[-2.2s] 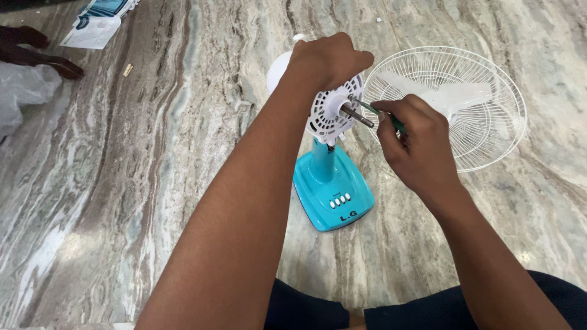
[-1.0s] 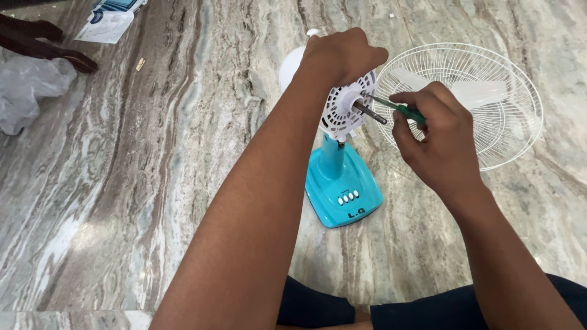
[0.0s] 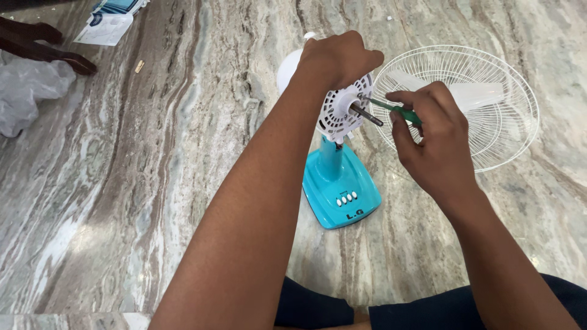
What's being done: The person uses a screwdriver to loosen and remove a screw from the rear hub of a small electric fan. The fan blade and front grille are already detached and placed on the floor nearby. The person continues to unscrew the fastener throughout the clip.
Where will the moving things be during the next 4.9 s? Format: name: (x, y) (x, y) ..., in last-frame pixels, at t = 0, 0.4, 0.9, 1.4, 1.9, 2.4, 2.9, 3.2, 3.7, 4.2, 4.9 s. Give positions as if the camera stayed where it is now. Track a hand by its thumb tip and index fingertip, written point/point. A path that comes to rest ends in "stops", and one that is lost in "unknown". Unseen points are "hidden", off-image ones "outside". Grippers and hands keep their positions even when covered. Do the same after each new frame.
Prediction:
right hand: (393, 113)/(391, 97) (395, 108)/(392, 98) (388, 115)/(393, 98) (390, 121)/(390, 108) (390, 123)/(393, 113) (388, 126)/(385, 102) (394, 121)/(391, 111) (391, 124)/(389, 109) (389, 123)/(391, 112) stops

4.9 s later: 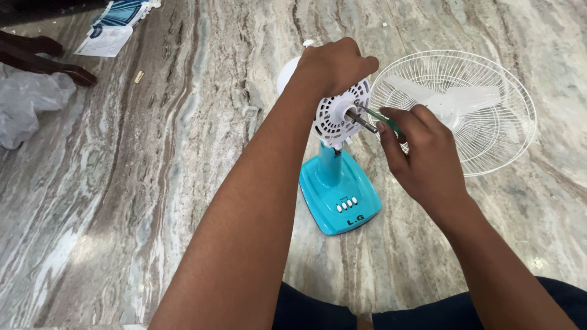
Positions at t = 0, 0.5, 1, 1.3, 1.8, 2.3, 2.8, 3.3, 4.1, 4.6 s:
green-handled screwdriver: (382, 119) (379, 115) (378, 118) (375, 114) (372, 111) (375, 115) (377, 119) stops

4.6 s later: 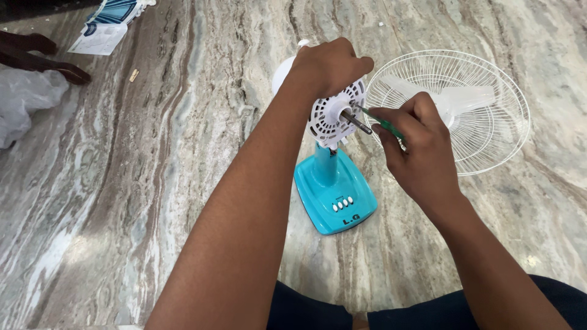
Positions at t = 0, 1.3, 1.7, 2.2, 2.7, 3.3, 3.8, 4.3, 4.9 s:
left hand: (364, 64)/(342, 76) (364, 66)/(342, 77) (365, 67)/(343, 78) (365, 66)/(343, 76) (364, 67)/(342, 78) (360, 47)/(359, 52) (324, 83)/(328, 71) stops

